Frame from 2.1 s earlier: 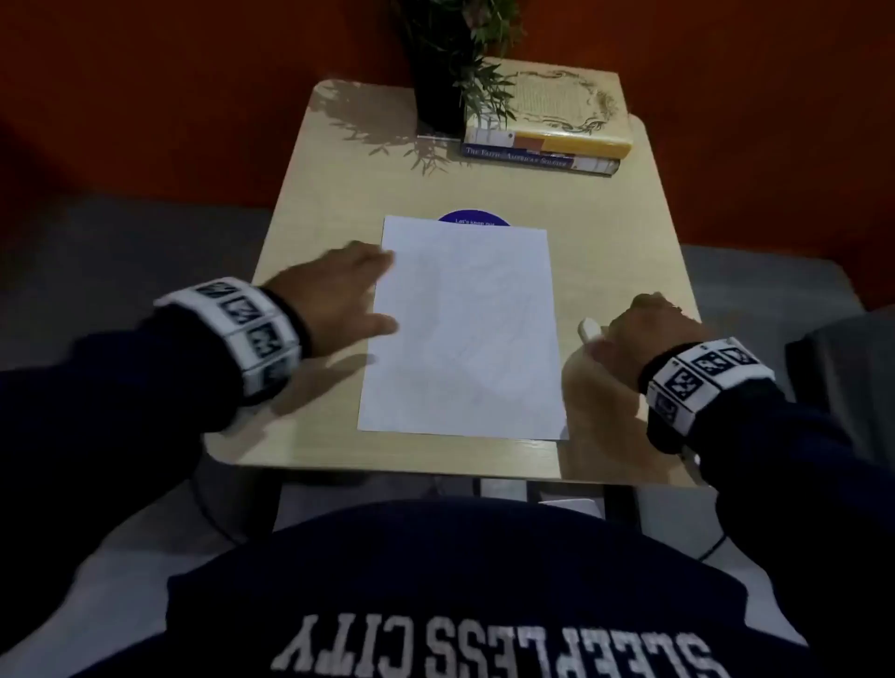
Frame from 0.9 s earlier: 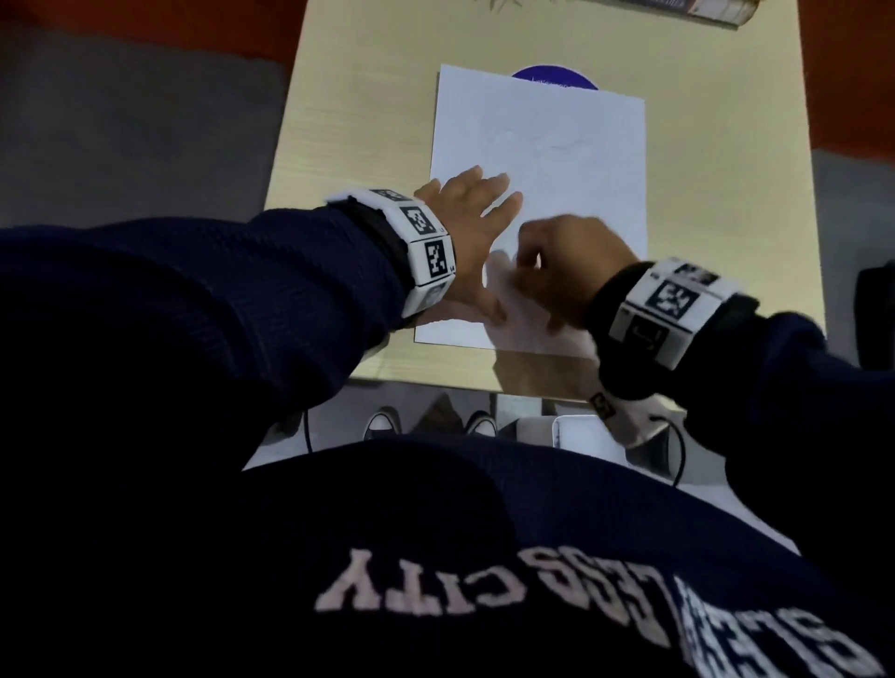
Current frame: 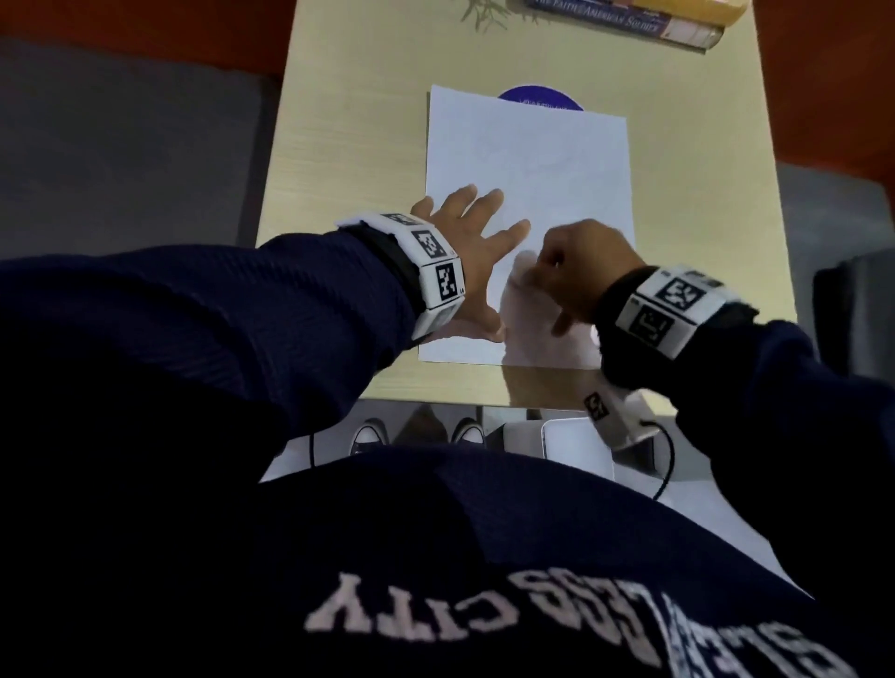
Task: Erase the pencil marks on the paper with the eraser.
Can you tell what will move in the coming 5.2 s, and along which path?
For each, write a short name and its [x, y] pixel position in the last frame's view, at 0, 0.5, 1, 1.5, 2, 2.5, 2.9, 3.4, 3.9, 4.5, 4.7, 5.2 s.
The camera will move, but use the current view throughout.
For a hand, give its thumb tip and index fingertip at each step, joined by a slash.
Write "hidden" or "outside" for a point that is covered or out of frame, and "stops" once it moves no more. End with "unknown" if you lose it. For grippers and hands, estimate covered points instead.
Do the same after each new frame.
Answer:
small white eraser: [526, 264] [536, 246] [529, 248] [549, 233] [543, 241] [527, 262] [543, 254] [553, 239] [549, 243] [564, 209] [542, 242] [551, 229]
left hand: [503, 331]/[523, 217] [504, 330]/[521, 217] [516, 324]/[522, 213] [511, 321]/[523, 210] [510, 322]/[528, 217] [514, 325]/[527, 213] [515, 325]/[537, 215] [517, 324]/[540, 211] [514, 323]/[536, 207] [515, 321]/[540, 203] [516, 321]/[540, 203] [540, 289]/[559, 172]
right hand: [532, 267]/[544, 285] [539, 250]/[553, 262] [539, 254]/[533, 259] [564, 239]/[560, 246] [556, 246]/[553, 256] [540, 269]/[544, 279] [554, 258]/[555, 270] [563, 244]/[564, 258] [560, 249]/[566, 263] [577, 217]/[582, 230] [558, 250]/[561, 263] [559, 227]/[570, 243]

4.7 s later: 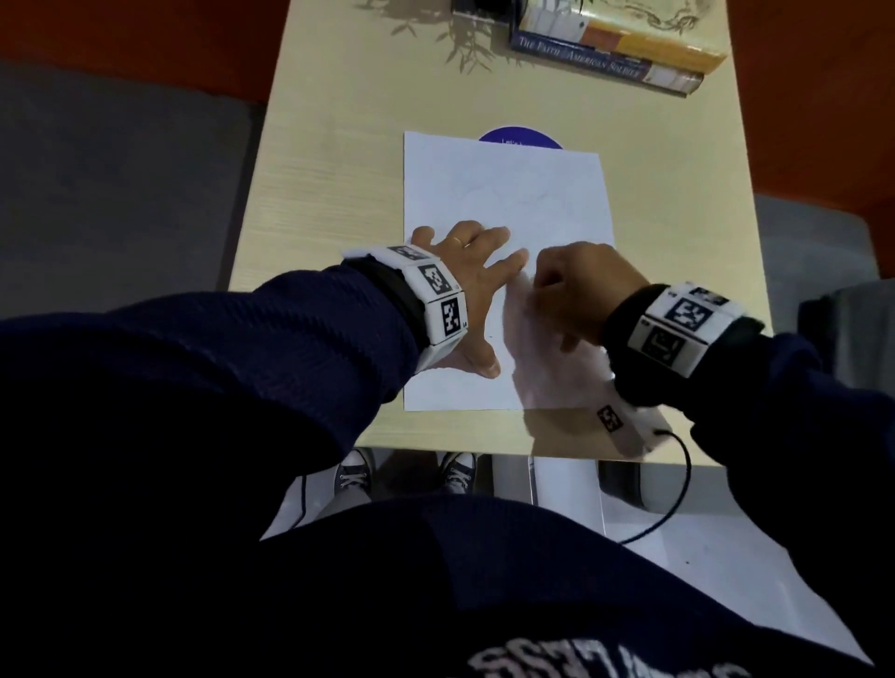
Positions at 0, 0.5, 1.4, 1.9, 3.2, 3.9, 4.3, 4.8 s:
small white eraser: [522, 285] [531, 273] [545, 260] [545, 259] [564, 247] [538, 287] [565, 251] [557, 271]
left hand: [495, 364]/[521, 245] [520, 331]/[541, 213] [516, 330]/[546, 213] [517, 328]/[553, 213] [517, 333]/[558, 217] [516, 333]/[558, 218] [514, 335]/[560, 219] [540, 325]/[569, 211]
right hand: [537, 293]/[541, 307] [538, 271]/[550, 287] [550, 255]/[566, 276] [563, 257]/[572, 272] [568, 245]/[572, 263] [553, 281]/[564, 300] [573, 253]/[584, 271] [568, 267]/[577, 282]

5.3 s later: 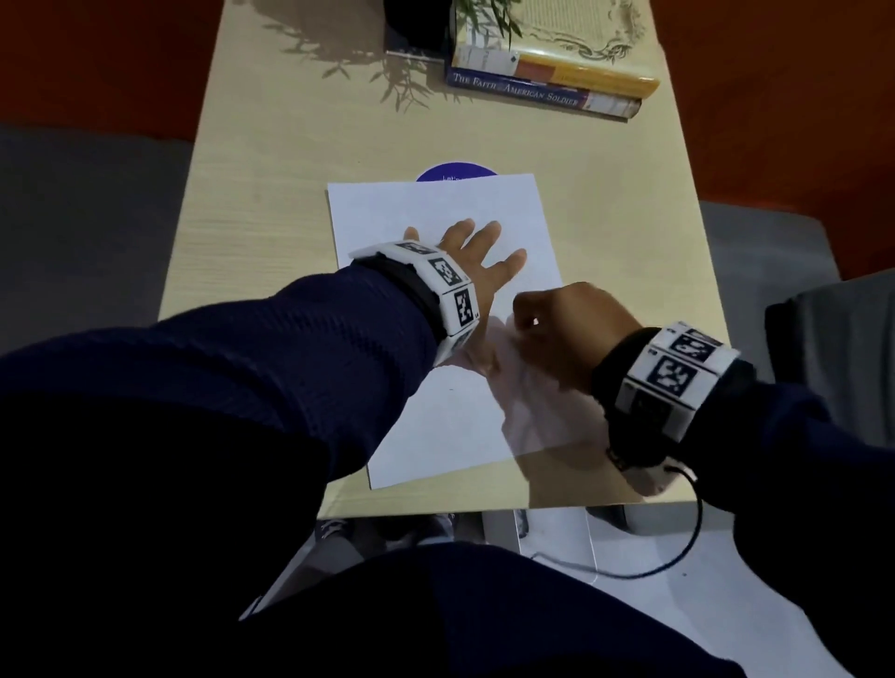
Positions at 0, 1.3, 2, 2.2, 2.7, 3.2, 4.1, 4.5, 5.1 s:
small white eraser: [503, 331] [527, 260] [527, 280] [534, 252] [532, 294] [537, 312] [518, 271] [467, 271] [461, 270]
left hand: [492, 367]/[519, 248] [493, 366]/[521, 246] [491, 368]/[520, 242] [492, 367]/[523, 241] [494, 365]/[519, 242] [494, 367]/[519, 242] [490, 358]/[465, 224] [479, 358]/[448, 225] [479, 358]/[447, 227]
right hand: [510, 331]/[521, 342] [540, 262]/[542, 280] [534, 278]/[547, 298] [538, 255]/[548, 266] [538, 300]/[546, 313] [542, 316]/[553, 332] [538, 277]/[540, 282] [474, 269]/[476, 273] [472, 264]/[469, 272]

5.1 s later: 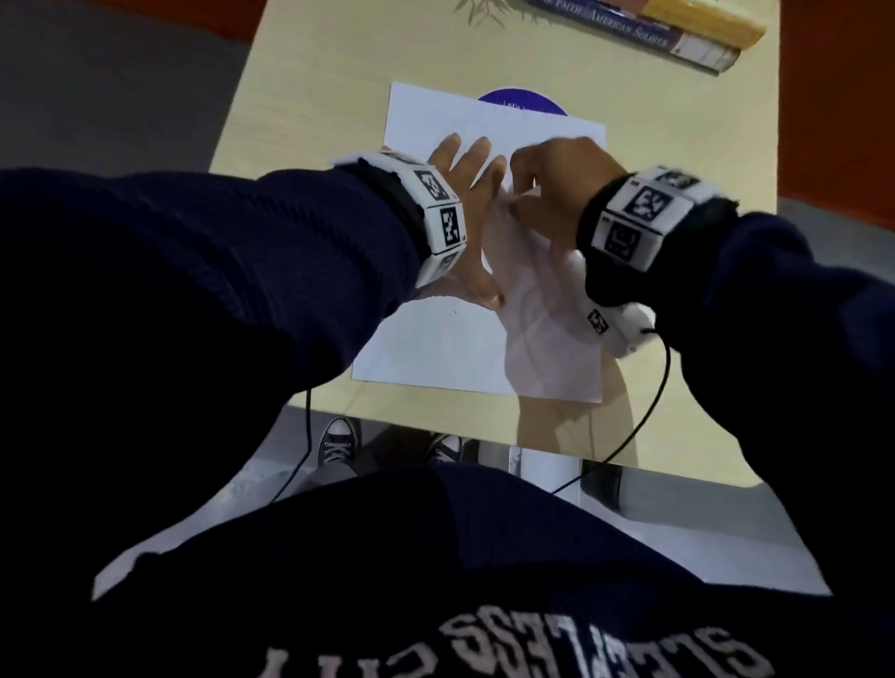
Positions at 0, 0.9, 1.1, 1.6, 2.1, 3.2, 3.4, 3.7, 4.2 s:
small white eraser: [503, 200] [492, 196] [495, 228] [502, 214] [503, 219] [478, 198] [480, 191] [486, 171] [504, 148]
left hand: [504, 294]/[497, 154] [506, 299]/[497, 162] [502, 300]/[491, 154] [506, 293]/[495, 151] [501, 297]/[491, 155] [481, 274]/[476, 133] stops
right hand: [516, 195]/[512, 204] [505, 187]/[503, 192] [503, 224]/[509, 235] [516, 218]/[517, 226] [518, 224]/[524, 232] [488, 200]/[501, 216] [489, 183]/[498, 199] [497, 176]/[506, 189] [514, 156]/[521, 168]

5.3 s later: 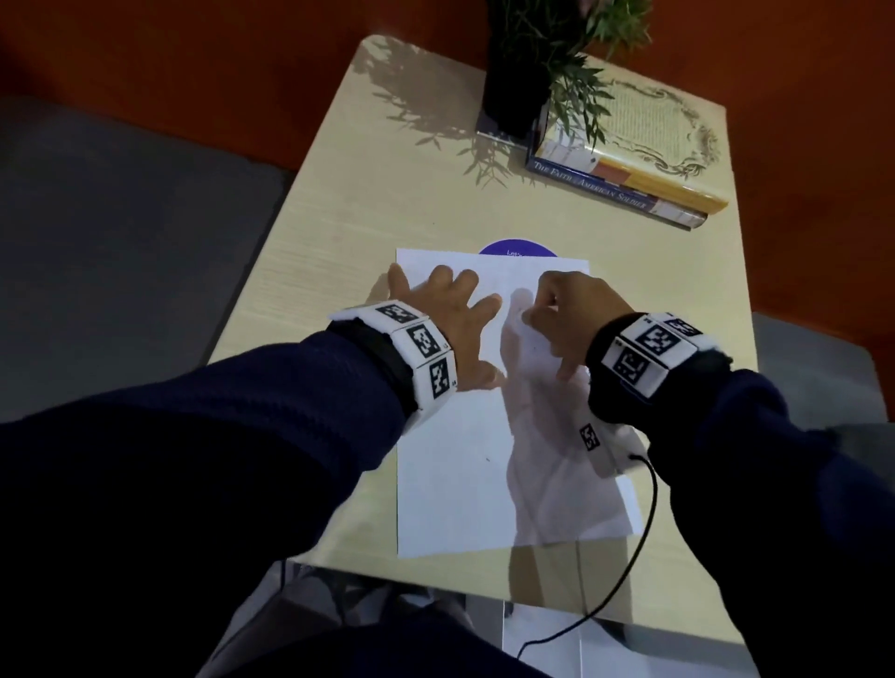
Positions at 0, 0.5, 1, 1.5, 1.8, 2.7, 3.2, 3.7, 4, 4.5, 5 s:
white paper sheet: [503, 391] [503, 414] [501, 411] [502, 411] [501, 411] [501, 410] [501, 412] [500, 411] [502, 413] stops
small white eraser: [522, 303] [508, 341] [530, 306] [520, 330] [525, 327] [536, 314] [524, 341] [542, 318] [544, 318] [558, 315] [556, 326]
left hand: [504, 372]/[496, 291] [492, 410]/[510, 297] [494, 408]/[510, 295] [493, 408]/[512, 297] [492, 407]/[517, 297] [491, 403]/[522, 291] [493, 407]/[523, 293] [494, 412]/[531, 296] [497, 417]/[530, 298] [495, 414]/[529, 298] [511, 401]/[550, 305]
right hand: [532, 310]/[540, 321] [515, 336]/[524, 359] [534, 312]/[537, 322] [528, 331]/[533, 351] [532, 325]/[537, 343] [537, 320]/[543, 333] [532, 333]/[537, 354] [542, 323]/[551, 339] [547, 322]/[551, 336] [559, 325]/[563, 339] [555, 332]/[561, 348]

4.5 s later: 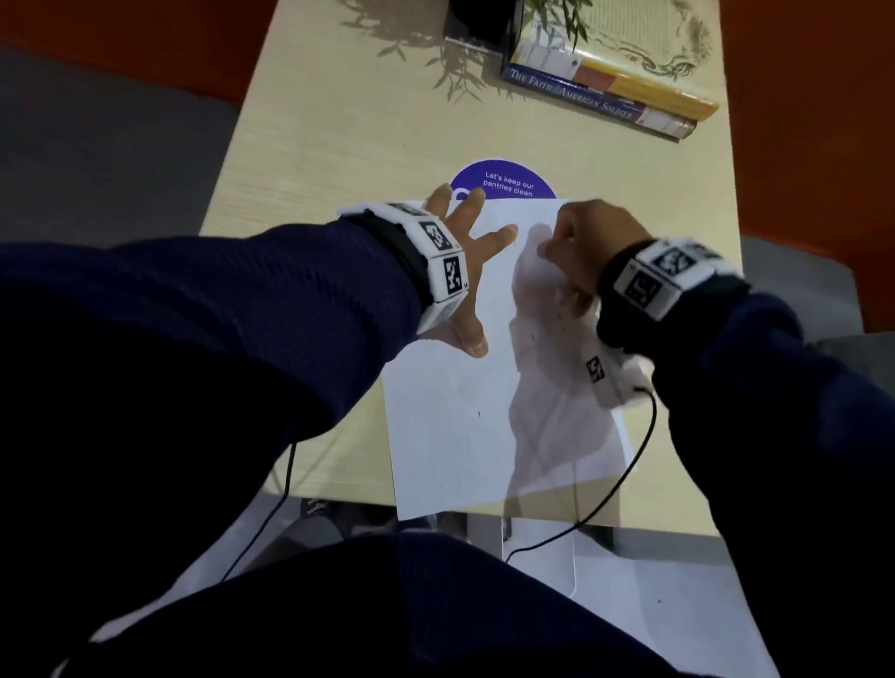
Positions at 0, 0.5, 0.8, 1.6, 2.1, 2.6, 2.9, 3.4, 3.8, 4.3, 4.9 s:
small white eraser: [541, 238] [539, 248] [549, 245] [523, 291] [520, 288] [544, 253] [540, 257] [539, 258] [522, 291] [534, 257] [522, 269]
left hand: [482, 344]/[511, 222] [497, 331]/[533, 229] [500, 332]/[535, 221] [496, 341]/[535, 222] [497, 347]/[534, 225] [498, 343]/[535, 225] [497, 344]/[536, 224] [499, 344]/[534, 223] [496, 344]/[534, 223] [499, 342]/[528, 218] [497, 344]/[519, 219]
right hand: [543, 248]/[547, 263] [539, 254]/[546, 271] [545, 247]/[555, 263] [530, 294]/[534, 313] [532, 283]/[537, 307] [554, 259]/[551, 274] [545, 260]/[555, 277] [543, 260]/[551, 269] [535, 286]/[548, 296] [540, 254]/[546, 262] [528, 274]/[539, 284]

